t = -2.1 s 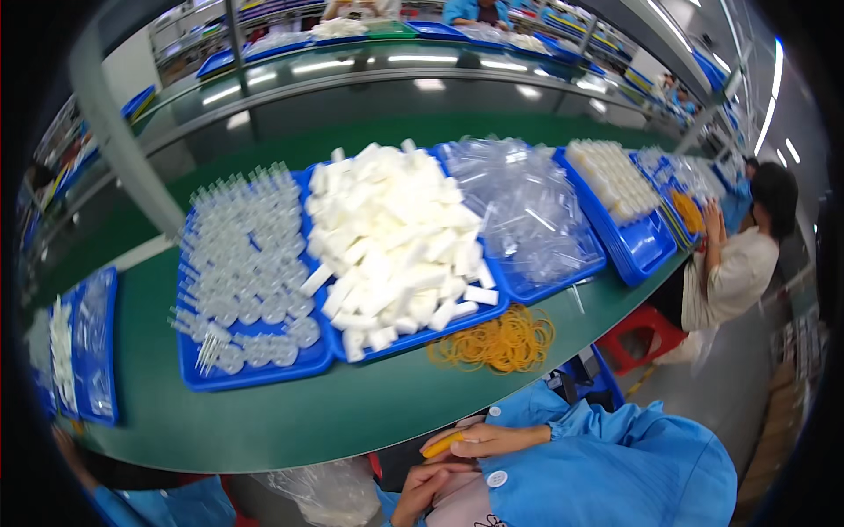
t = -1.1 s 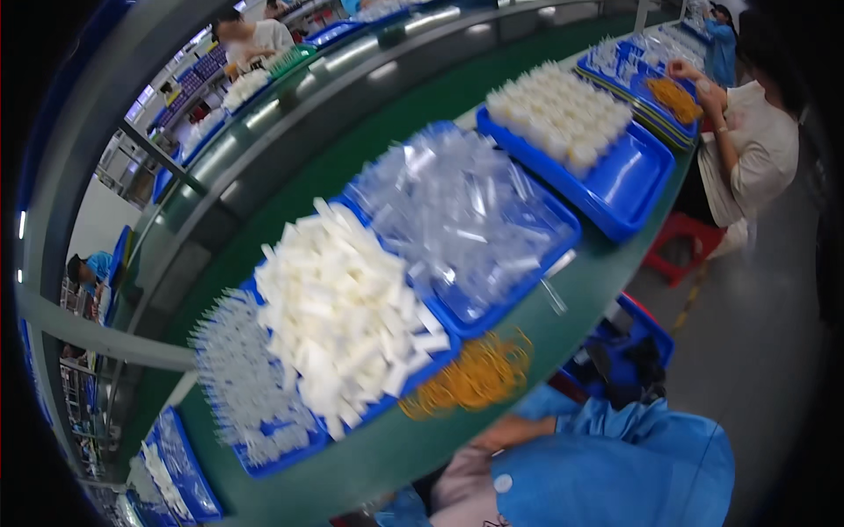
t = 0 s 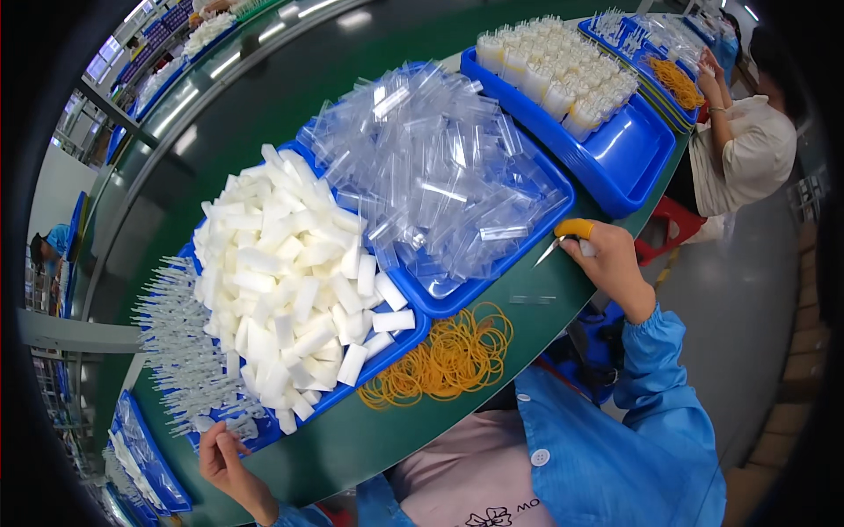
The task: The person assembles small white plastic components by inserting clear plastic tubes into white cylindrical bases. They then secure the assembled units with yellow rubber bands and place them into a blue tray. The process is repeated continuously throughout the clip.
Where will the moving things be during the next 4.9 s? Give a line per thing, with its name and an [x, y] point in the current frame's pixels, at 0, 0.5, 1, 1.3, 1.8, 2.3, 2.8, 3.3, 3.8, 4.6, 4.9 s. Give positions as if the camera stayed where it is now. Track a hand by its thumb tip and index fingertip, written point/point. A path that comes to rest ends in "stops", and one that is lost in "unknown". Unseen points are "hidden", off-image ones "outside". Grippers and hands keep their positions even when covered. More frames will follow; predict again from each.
white plastic pronged base: hidden hidden [223, 432] [208, 450] [383, 478] [442, 478] [433, 472] [328, 464] [376, 474] [381, 463] [376, 458]
white foam piece: [587, 248] [589, 309] [602, 273] [574, 372] [525, 495] [480, 406] [445, 475] [318, 453] [391, 468] hidden hidden
white foam piece: [352, 365] [352, 365] [352, 365] [352, 365] [352, 365] [352, 365] [352, 365] [354, 366] [374, 379] [388, 466] [377, 445]
metal tweezers: [550, 249] [544, 329] [547, 276] stops
left hand: [219, 433]/[223, 424] [251, 438]/[247, 434] [226, 429]/[209, 413] [211, 469]/[193, 457] [397, 508]/[374, 493] [437, 503]/[429, 486] [437, 492]/[426, 474] [331, 479]/[313, 475] [379, 488]/[370, 488] [389, 482]/[376, 477] [376, 474]/[357, 463]
right hand: [566, 242]/[563, 230] [566, 322]/[565, 307] [576, 267]/[572, 253] [602, 319]/[551, 363] [551, 488]/[513, 483] [490, 391]/[477, 376] [461, 462]/[448, 447] [375, 381]/[351, 366] [367, 375]/[346, 355] [388, 452]/[380, 436] [360, 429]/[328, 398]

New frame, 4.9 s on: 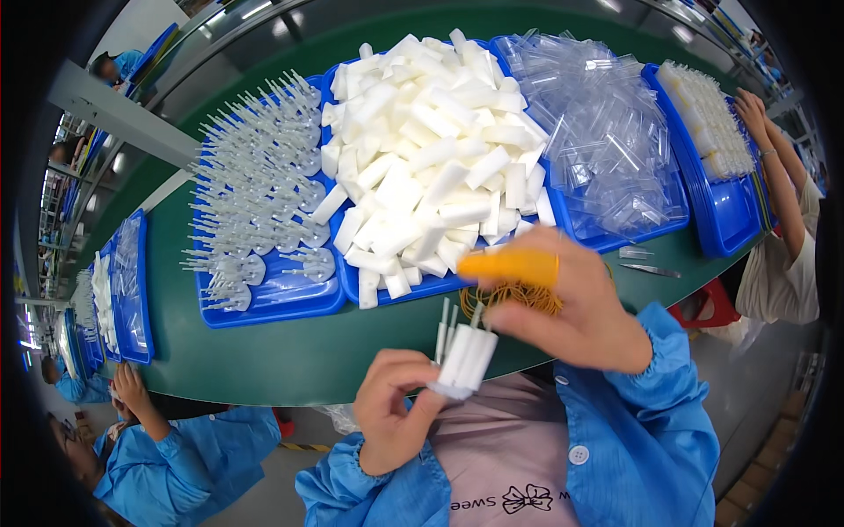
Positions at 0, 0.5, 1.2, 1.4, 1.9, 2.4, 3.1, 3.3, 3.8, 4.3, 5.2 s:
white plastic pronged base: [458, 370] [413, 372] [453, 396] [460, 381] [458, 403] [387, 361] [430, 384] [429, 382] [432, 378] [409, 371] [437, 393]
white foam piece: [460, 357] [419, 360] hidden hidden hidden hidden hidden hidden hidden hidden hidden
white foam piece: [491, 252] [464, 254] [482, 336] [489, 339] [467, 400] [395, 342] hidden hidden hidden hidden hidden
white foam piece: hidden hidden [446, 249] [446, 249] [446, 249] [424, 261] [460, 297] [466, 293] [460, 309] [399, 354] hidden
white foam piece: hidden hidden [424, 260] [424, 260] [424, 260] [424, 260] [424, 260] [424, 260] [424, 260] [432, 277] [450, 317]
left hand: [445, 390]/[433, 370] [396, 393]/[391, 377] [429, 408]/[432, 396] [443, 400]/[461, 400] [447, 417]/[432, 400] [379, 381]/[365, 364] [426, 411]/[426, 404] [424, 414]/[425, 403] [424, 404]/[426, 407] [400, 388]/[380, 373] [426, 425]/[437, 417]
right hand: [494, 323]/[481, 273] [483, 269]/[487, 244] [509, 328]/[495, 295] [502, 328]/[488, 300] [485, 401]/[484, 376] [426, 243]/[423, 222] [467, 271]/[454, 258] [473, 265]/[460, 255] [466, 284]/[460, 276] [416, 326]/[404, 290] [449, 294]/[444, 275]

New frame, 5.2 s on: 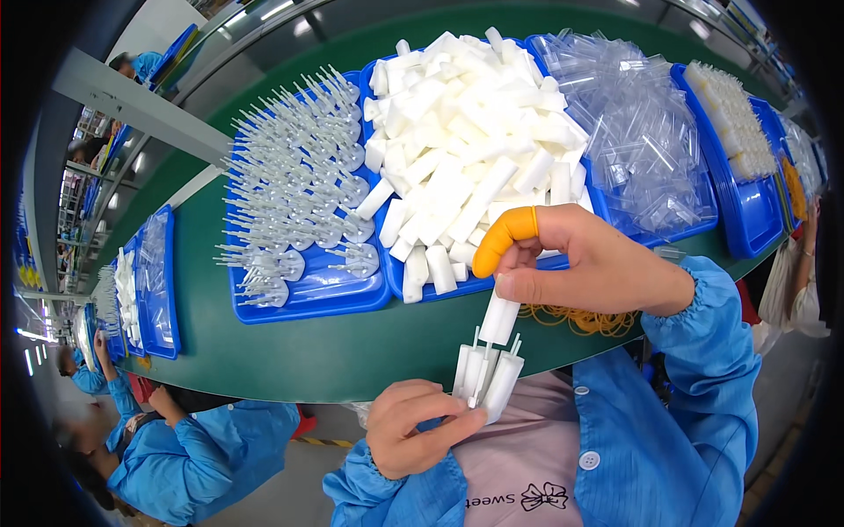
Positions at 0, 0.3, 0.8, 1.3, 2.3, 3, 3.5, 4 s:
white plastic pronged base: [480, 390] [483, 390] [503, 406] [507, 392] [494, 349] [533, 336] [542, 357] [544, 362]
white foam piece: [501, 314] [509, 338] [531, 379] [522, 399] [499, 353] hidden hidden hidden
clear plastic sleeve: hidden hidden hidden hidden [654, 215] [664, 274] [609, 321] [600, 332]
left hand: [467, 422]/[481, 414] [470, 423]/[482, 421] [480, 441]/[504, 439] [502, 412]/[464, 385] [455, 344]/[497, 307] [536, 351]/[519, 292] [537, 368]/[517, 300] [534, 368]/[524, 319]
right hand: [502, 291]/[494, 273] [512, 319]/[506, 303] [540, 365]/[525, 345] [532, 384]/[528, 364] [651, 243]/[651, 211] [669, 298]/[689, 247] [619, 330]/[641, 276] [609, 349]/[613, 290]

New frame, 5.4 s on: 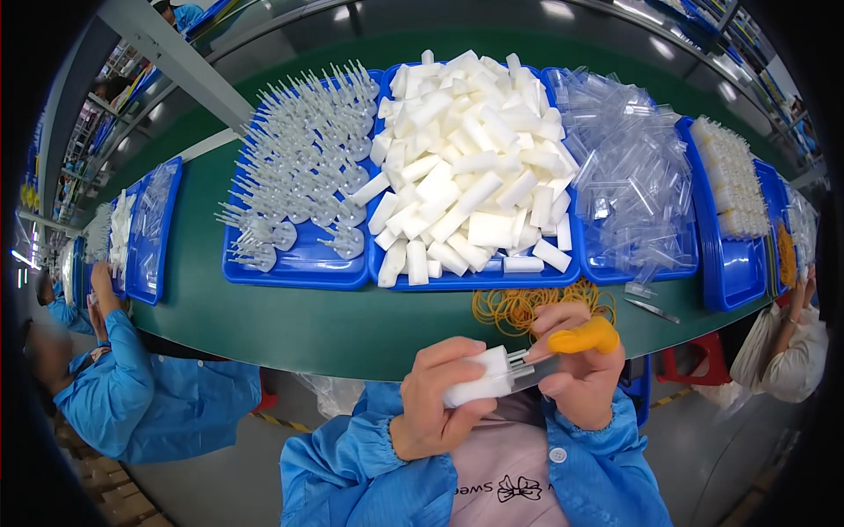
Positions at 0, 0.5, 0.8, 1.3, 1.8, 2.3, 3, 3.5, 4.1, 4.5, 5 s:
white plastic pronged base: [475, 379] [490, 360] [493, 355] [500, 363] [483, 364] [472, 341] [513, 362] [513, 367] [500, 349] [497, 354] [489, 355]
clear plastic sleeve: [530, 369] [542, 358] [536, 361] [520, 377] [496, 376] [474, 351] hidden hidden hidden hidden hidden
clear plastic sleeve: [640, 290] [640, 290] [640, 290] [640, 290] [640, 290] [642, 286] [602, 321] [568, 350] [549, 355] [557, 347] [546, 343]
left hand: [498, 396]/[477, 360] [476, 387]/[469, 336] [477, 384]/[465, 342] [488, 391]/[474, 354] [479, 395]/[459, 349] [453, 360]/[450, 323] [504, 398]/[501, 341] [511, 407]/[508, 355] [492, 384]/[478, 333] [494, 385]/[496, 362] [478, 373]/[499, 363]
right hand: [529, 391]/[553, 340] [570, 353]/[576, 323] [577, 356]/[582, 339] [543, 373]/[549, 356] [524, 372]/[537, 347] [643, 294]/[648, 275] [616, 326]/[625, 285] [588, 359]/[603, 309] [576, 359]/[586, 325] [576, 341]/[581, 317] [567, 334]/[570, 314]

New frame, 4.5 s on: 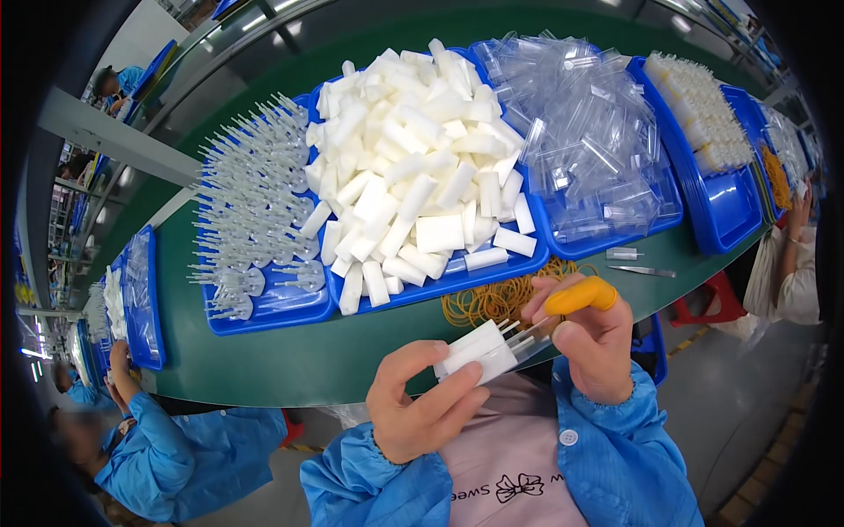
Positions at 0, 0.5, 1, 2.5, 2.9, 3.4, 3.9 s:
white plastic pronged base: [471, 360] [466, 361] [470, 348] [486, 357] [477, 343] [457, 338] [480, 339]
clear plastic sleeve: [530, 344] [518, 341] [517, 338] [505, 361] [496, 352] [466, 349] [496, 350]
clear plastic sleeve: [624, 253] [624, 253] [624, 253] [624, 253] [624, 253] [629, 254] [644, 277]
left hand: [477, 390]/[468, 370] [461, 379]/[475, 369] [460, 367]/[475, 354] [485, 395]/[459, 349] [468, 380]/[446, 336] [444, 370]/[424, 329] [471, 374]/[450, 332]
right hand: [550, 333]/[550, 307] [540, 326]/[539, 306] [543, 320]/[540, 300] [534, 358]/[538, 336] [536, 349]/[534, 308] [629, 264]/[632, 251] [638, 294]/[653, 255]

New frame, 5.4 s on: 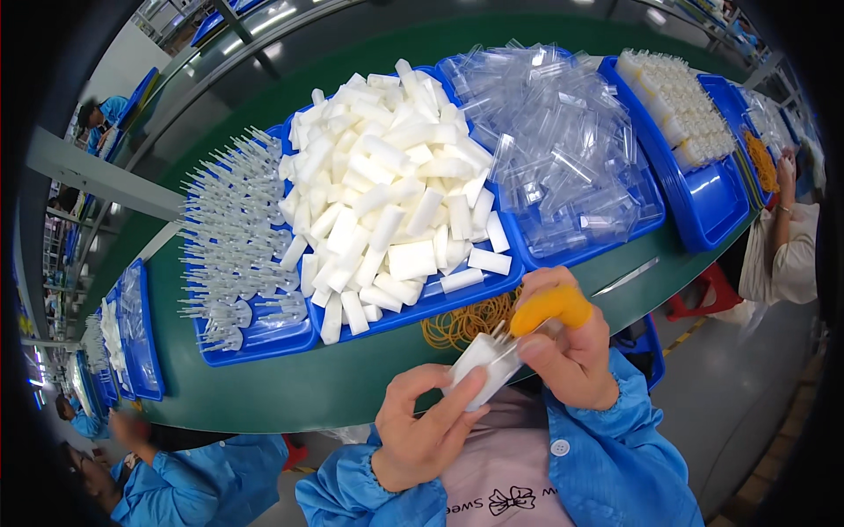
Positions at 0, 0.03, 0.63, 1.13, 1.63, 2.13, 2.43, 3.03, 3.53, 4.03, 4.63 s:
white plastic pronged base: [479, 370] [477, 372] [456, 360] [473, 379] [444, 355] [472, 366] [477, 367] [467, 342] [482, 371] [463, 356] [444, 350]
clear plastic sleeve: [514, 345] [512, 347] [505, 349] [489, 390] [460, 370] hidden hidden hidden hidden hidden hidden
clear plastic sleeve: hidden hidden hidden hidden [549, 222] [532, 316] [531, 320] [509, 335] [504, 374] [482, 366] [460, 361]
left hand: [478, 407]/[474, 372] [479, 408]/[476, 374] [446, 391]/[422, 340] [465, 412]/[438, 373] [430, 388]/[408, 354] [468, 406]/[433, 373] [476, 403]/[451, 356] [460, 378]/[435, 333] [470, 410]/[452, 359] [452, 390]/[434, 337] [430, 387]/[413, 334]
right hand: [516, 344]/[516, 320] [515, 348]/[514, 323] [524, 344]/[533, 314] [507, 387]/[513, 362] [544, 251]/[533, 227] [556, 306]/[550, 261] [545, 325]/[542, 282] [539, 335]/[543, 298] [533, 384]/[545, 351] [541, 322]/[543, 271] [562, 253]/[542, 217]

